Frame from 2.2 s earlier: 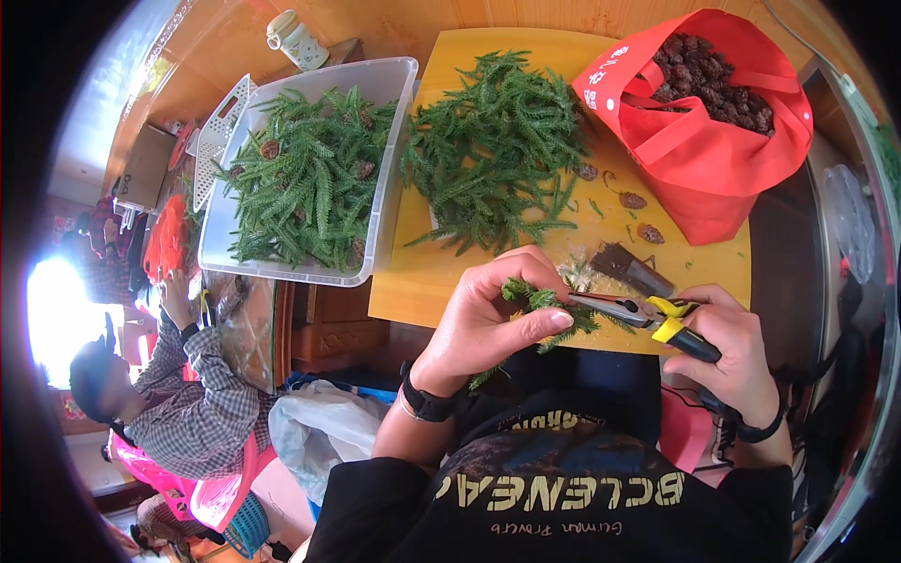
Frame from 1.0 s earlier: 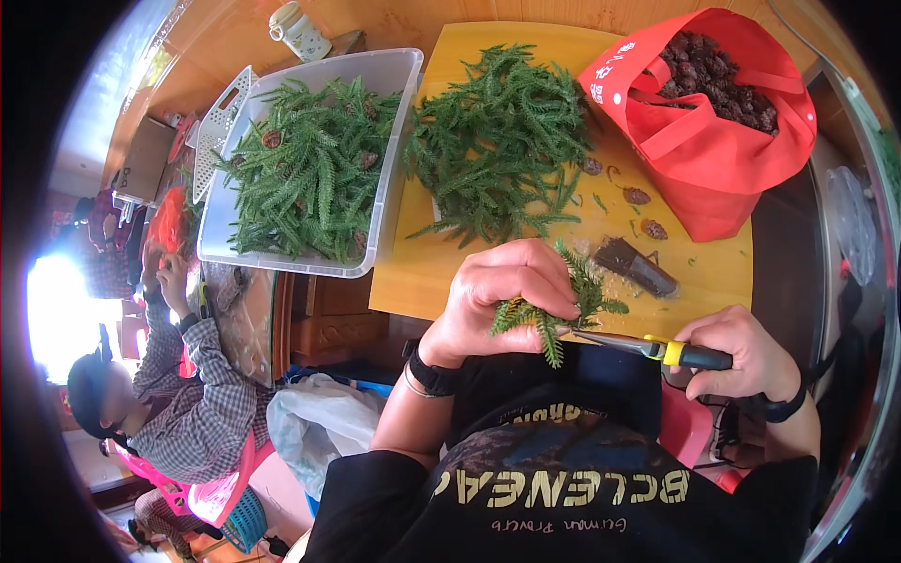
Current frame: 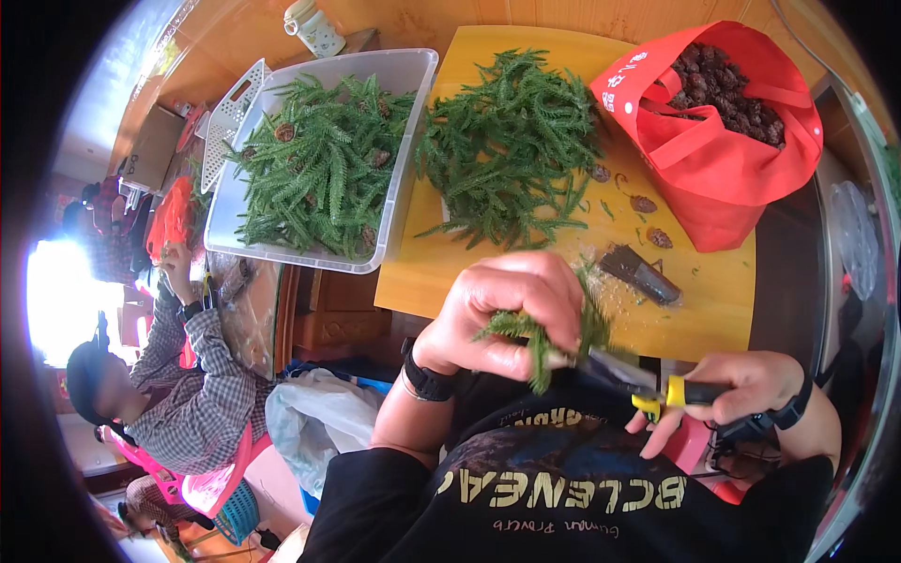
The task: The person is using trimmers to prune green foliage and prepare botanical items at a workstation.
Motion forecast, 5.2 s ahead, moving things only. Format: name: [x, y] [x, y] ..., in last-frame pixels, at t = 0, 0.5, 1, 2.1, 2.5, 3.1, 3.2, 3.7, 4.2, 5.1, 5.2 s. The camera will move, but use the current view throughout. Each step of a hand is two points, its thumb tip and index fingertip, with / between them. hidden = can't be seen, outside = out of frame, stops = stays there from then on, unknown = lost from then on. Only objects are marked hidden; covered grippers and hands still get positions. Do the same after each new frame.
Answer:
yellow and black pliers: [659, 393] [663, 393] [674, 376] [656, 303] [656, 306] [659, 301] [660, 301] [673, 296] [665, 303] [658, 296] [657, 293]
green fir sprig with pine cone: [556, 334] [545, 324] [531, 289] [549, 293] [551, 290] [552, 290] [554, 289] [563, 290] [563, 293] [571, 284] [573, 282]
left hand: [559, 378]/[561, 348] [557, 366]/[559, 334] [541, 307]/[532, 286] [571, 303]/[566, 284] [571, 299]/[568, 282] [584, 308]/[566, 288] [585, 307]/[569, 291] [597, 320]/[575, 285] [594, 328]/[570, 287] [581, 303]/[581, 267] [581, 298]/[579, 263]
right hand: [713, 415]/[657, 428] [706, 433]/[670, 455] [700, 447]/[668, 408] [667, 371]/[691, 331] [665, 374]/[694, 331] [667, 380]/[678, 327] [668, 377]/[681, 329] [679, 383]/[677, 327] [673, 371]/[690, 327] [666, 368]/[684, 333] [665, 370]/[687, 337]

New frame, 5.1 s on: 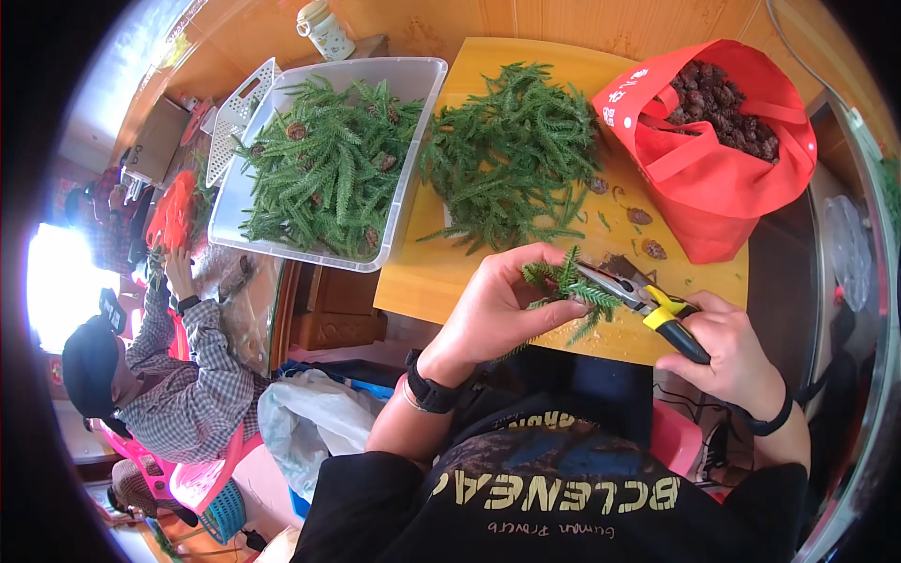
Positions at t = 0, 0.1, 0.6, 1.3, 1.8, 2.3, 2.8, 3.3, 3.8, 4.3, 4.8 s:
yellow and black pliers: [650, 305] [650, 303] [688, 285] [654, 327] [642, 330] [625, 291] [622, 288] [622, 279] [610, 271] [605, 272] [613, 278]
green fir sprig with pine cone: [567, 289] [569, 287] [576, 289] [580, 334] [573, 326] [580, 251] [589, 261] [589, 261] [589, 261] [589, 261] [604, 277]
left hand: [576, 310]/[577, 274] [576, 304]/[575, 270] [566, 288]/[560, 251] [561, 327]/[564, 291] [561, 310]/[564, 269] [596, 299]/[550, 239] [553, 266]/[559, 230] [563, 276]/[567, 245] [563, 283]/[569, 250] [564, 276]/[570, 254] [583, 283]/[583, 269]
right hand: [658, 375]/[676, 341] [657, 377]/[679, 345] [692, 359]/[705, 348] [677, 394]/[660, 361] [659, 389]/[657, 369] [625, 356]/[649, 356] [626, 356]/[635, 349] [618, 354]/[627, 325] [601, 346]/[617, 309] [613, 335]/[626, 315] [622, 330]/[633, 318]

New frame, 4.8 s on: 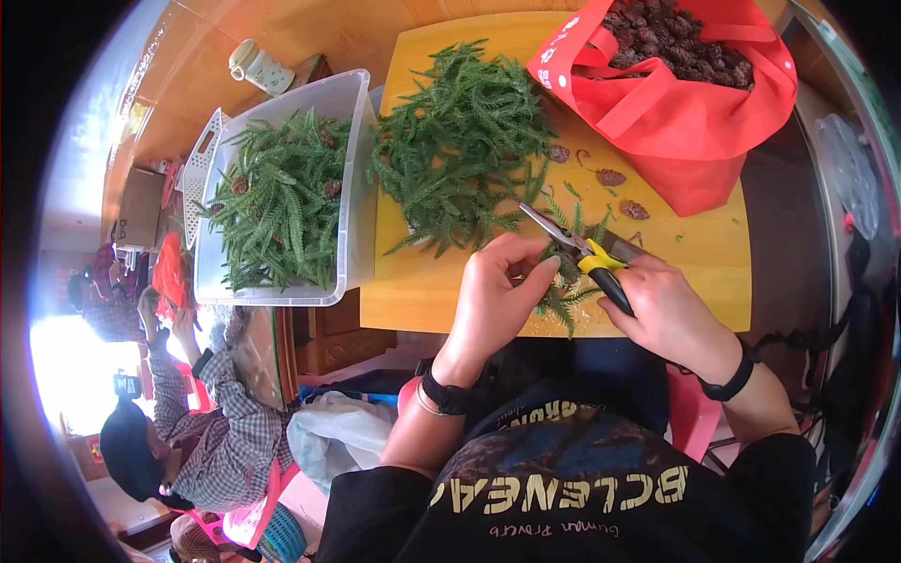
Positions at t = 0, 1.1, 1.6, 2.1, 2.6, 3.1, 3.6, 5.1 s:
yellow and black pliers: [587, 253] [636, 216] [703, 246] [716, 246] [713, 243] [684, 232] stops
green fir sprig with pine cone: [565, 262] [548, 268] [147, 197] [188, 207] hidden hidden hidden hidden
left hand: [553, 266]/[552, 250] [526, 270]/[532, 241] [167, 214]/[150, 192] [227, 231]/[211, 202] [495, 429]/[490, 403] [619, 545]/[679, 554] [510, 228]/[510, 196] [453, 200]/[494, 218]
right hand: [609, 306]/[619, 291] [656, 267]/[658, 272] [711, 279]/[733, 287] [719, 280]/[742, 286] [718, 275]/[735, 278] [701, 275]/[712, 261] [606, 237]/[613, 230] [557, 264]/[559, 239]

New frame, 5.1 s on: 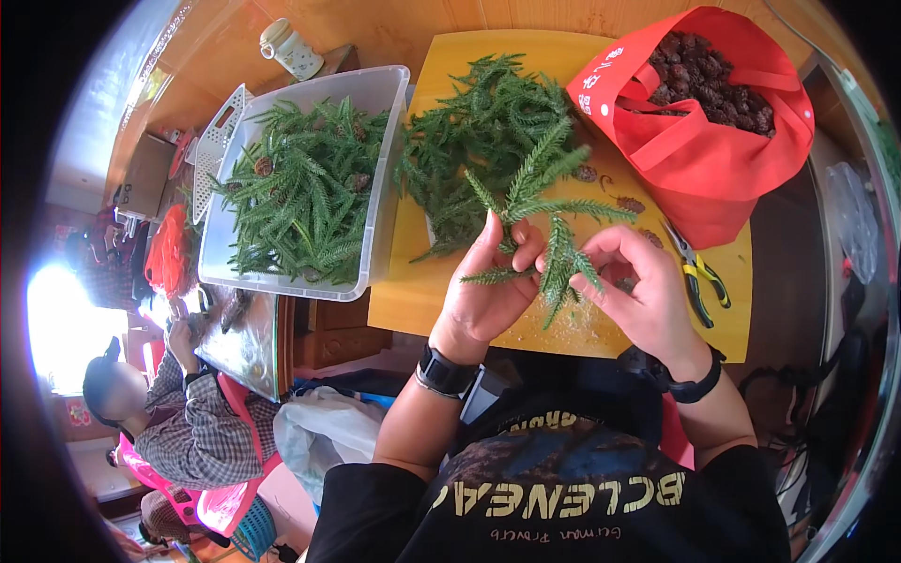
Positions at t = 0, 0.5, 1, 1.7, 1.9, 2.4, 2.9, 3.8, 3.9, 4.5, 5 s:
yellow and black pliers: [693, 265] [693, 265] [693, 265] [693, 265] [693, 265] [693, 265] [693, 265] [689, 265] [689, 265] [677, 342] [650, 314]
green fir sprig: [542, 218] [563, 213] [581, 215] [572, 226] [578, 223] [598, 217] [589, 223] [600, 277] [599, 280] [597, 276] [592, 277]
left hand: [481, 210]/[520, 233] [519, 232]/[516, 202] [579, 269]/[566, 235] [579, 272]/[575, 260] [574, 272]/[573, 258] [577, 270]/[573, 255] [584, 270]/[572, 253] [578, 275]/[583, 251] [578, 274]/[579, 252] [581, 272]/[578, 259] [571, 271]/[571, 257]
right hand: [575, 283]/[579, 260] [587, 270]/[601, 251] [593, 267]/[610, 247] [597, 280]/[614, 257] [595, 282]/[612, 263] [603, 277]/[618, 276] [601, 273]/[611, 247] [693, 302]/[708, 280] [693, 300]/[707, 279] [678, 376]/[682, 375] [654, 350]/[671, 349]

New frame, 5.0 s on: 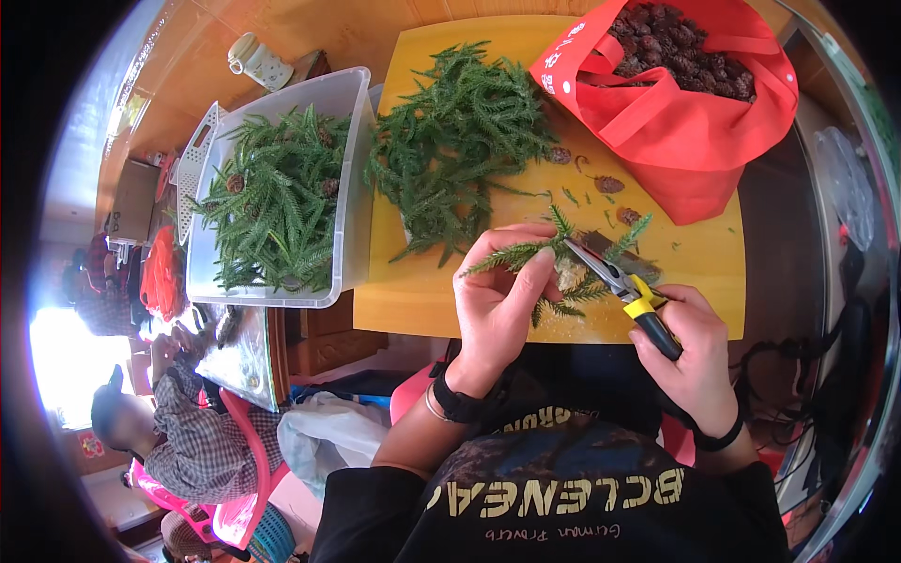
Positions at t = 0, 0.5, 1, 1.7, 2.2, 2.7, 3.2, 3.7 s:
yellow and black pliers: [633, 297] [630, 292] [608, 271] [598, 272] [597, 270] [592, 270] [677, 242] [684, 247]
green fir sprig: [566, 262] [563, 261] [568, 275] [557, 287] [558, 293] [551, 299] [547, 273] [526, 267]
left hand: [543, 257]/[543, 243] [546, 262]/[540, 251] [555, 271]/[553, 260] [545, 277]/[551, 258] [540, 276]/[549, 255] [541, 264]/[549, 270] [527, 265]/[525, 254] [533, 285]/[525, 252]
right hand: [642, 334]/[660, 332] [633, 334]/[651, 327] [620, 324]/[640, 310] [609, 327]/[641, 309] [616, 315]/[640, 293] [607, 314]/[627, 291] [685, 272]/[698, 273] [691, 275]/[703, 265]

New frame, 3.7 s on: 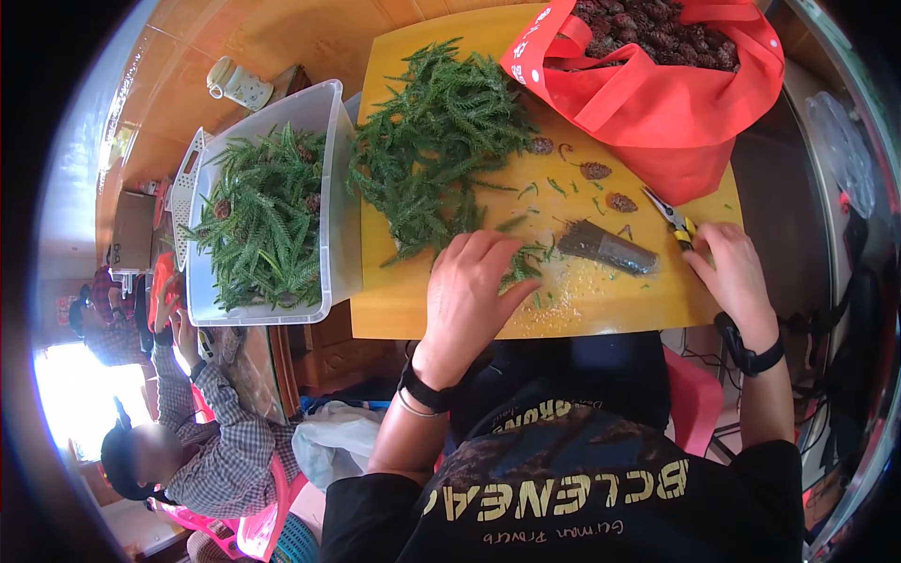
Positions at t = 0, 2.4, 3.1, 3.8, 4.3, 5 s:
small brown pine cone: [621, 203] [621, 203] [608, 190] [590, 173] [538, 226] [543, 241]
left hand: [526, 281]/[515, 249] [146, 390]/[118, 130] [637, 217]/[634, 189] [592, 180]/[587, 147] [533, 258]/[506, 202] [557, 275]/[523, 210]

